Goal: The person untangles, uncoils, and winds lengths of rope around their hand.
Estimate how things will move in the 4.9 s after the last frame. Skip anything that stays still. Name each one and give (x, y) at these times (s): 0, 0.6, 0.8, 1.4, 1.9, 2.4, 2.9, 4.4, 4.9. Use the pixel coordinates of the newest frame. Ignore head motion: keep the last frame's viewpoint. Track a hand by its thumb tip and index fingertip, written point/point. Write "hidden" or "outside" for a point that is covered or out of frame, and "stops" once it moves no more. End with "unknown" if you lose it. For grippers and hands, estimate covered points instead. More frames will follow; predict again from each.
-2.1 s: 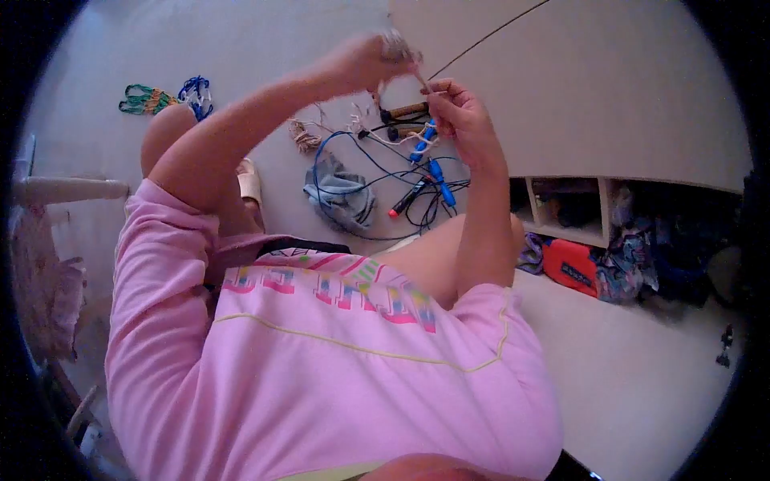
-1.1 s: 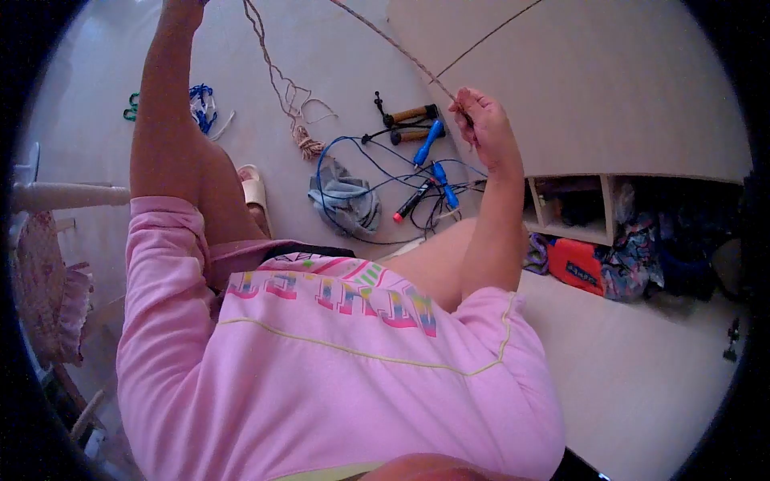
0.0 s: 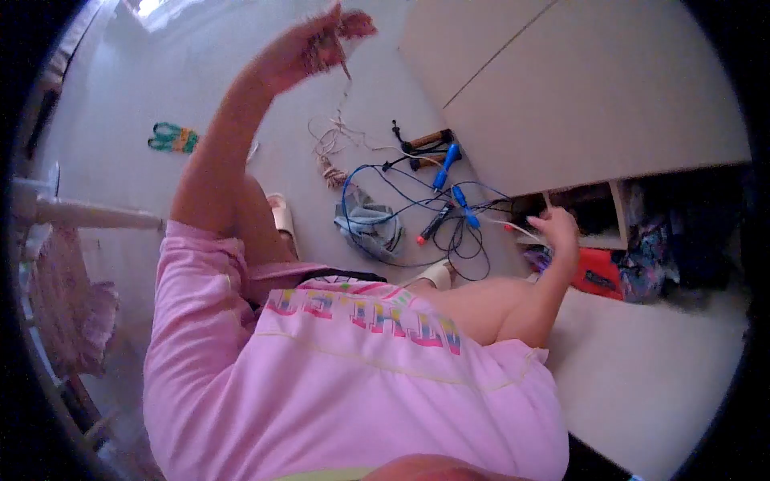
long beige speckled rope: (331, 54) (431, 110) (416, 91) outside (374, 50) (405, 74) (431, 133) (414, 84) (437, 127)
left hand: (340, 20)/(367, 26) (449, 86)/(458, 108) (422, 72)/(429, 60) outside (394, 78)/(399, 27) (424, 88)/(443, 47) (454, 119)/(467, 125) (415, 54)/(434, 104) (455, 161)/(459, 148)
right hand: (533, 216)/(546, 211) (514, 115)/(499, 124) (498, 131)/(485, 146) (422, 136)/(415, 146) (495, 119)/(486, 130) (421, 119)/(415, 117) (457, 115)/(451, 120) (457, 122)/(450, 127) (472, 113)/(465, 120)

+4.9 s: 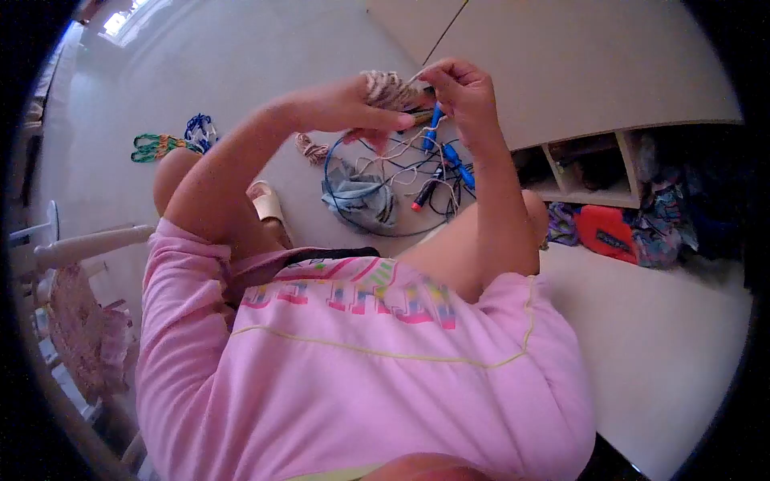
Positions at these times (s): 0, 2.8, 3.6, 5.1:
long beige speckled rope: (389, 91) hidden (356, 71) (403, 88)

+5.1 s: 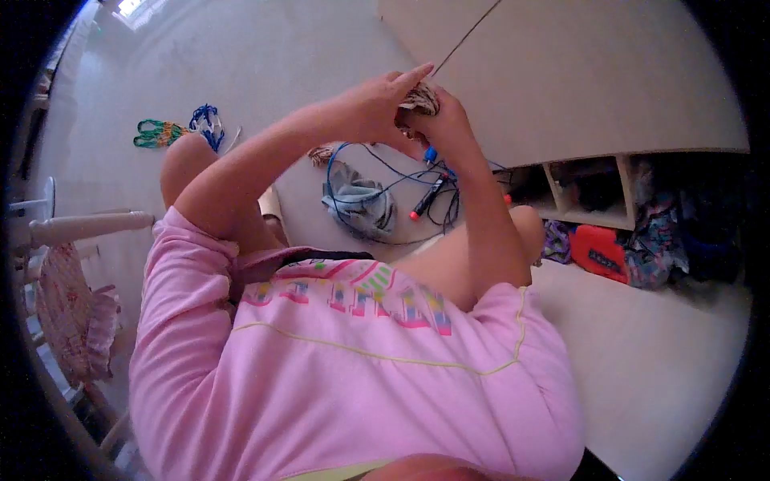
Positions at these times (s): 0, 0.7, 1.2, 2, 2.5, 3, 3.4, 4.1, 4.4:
long beige speckled rope: (420, 99) (389, 77) (396, 128) (381, 51) (398, 88) (387, 131) (395, 115) (391, 132) (392, 117)
left hand: (408, 139)/(423, 59) (373, 103)/(374, 92) (368, 145)/(379, 132) (366, 78)/(364, 65) (388, 121)/(387, 110) (363, 134)/(371, 124) (367, 118)/(375, 101) (405, 104)/(406, 101) (399, 88)/(403, 89)
right hand: (404, 114)/(410, 99) (405, 121)/(423, 107) (496, 74)/(485, 79) (406, 106)/(408, 108) (422, 97)/(423, 101) (394, 130)/(408, 122) (404, 109)/(414, 105) (412, 108)/(419, 102) (398, 112)/(399, 104)

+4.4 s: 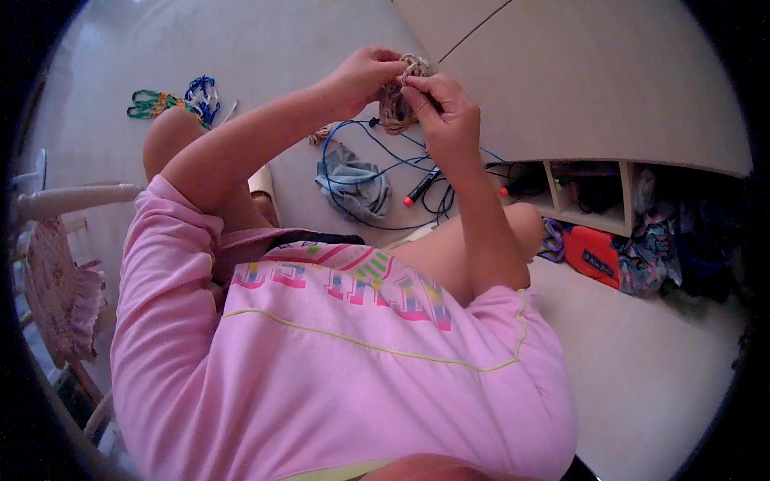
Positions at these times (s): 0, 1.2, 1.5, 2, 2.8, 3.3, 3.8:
long beige speckled rope: (401, 96) (429, 91) (430, 85) (424, 97) outside (389, 34) (382, 76)
left hand: (410, 67)/(413, 69) (422, 92)/(428, 65) (406, 76)/(420, 60) (404, 68)/(405, 50) outside outside (368, 11)/(363, 7)
right hand: (408, 90)/(411, 82) (433, 90)/(435, 69) (429, 76)/(435, 64) (421, 88)/(429, 70) (385, 112)/(389, 80) (378, 100)/(382, 88) (357, 109)/(356, 105)

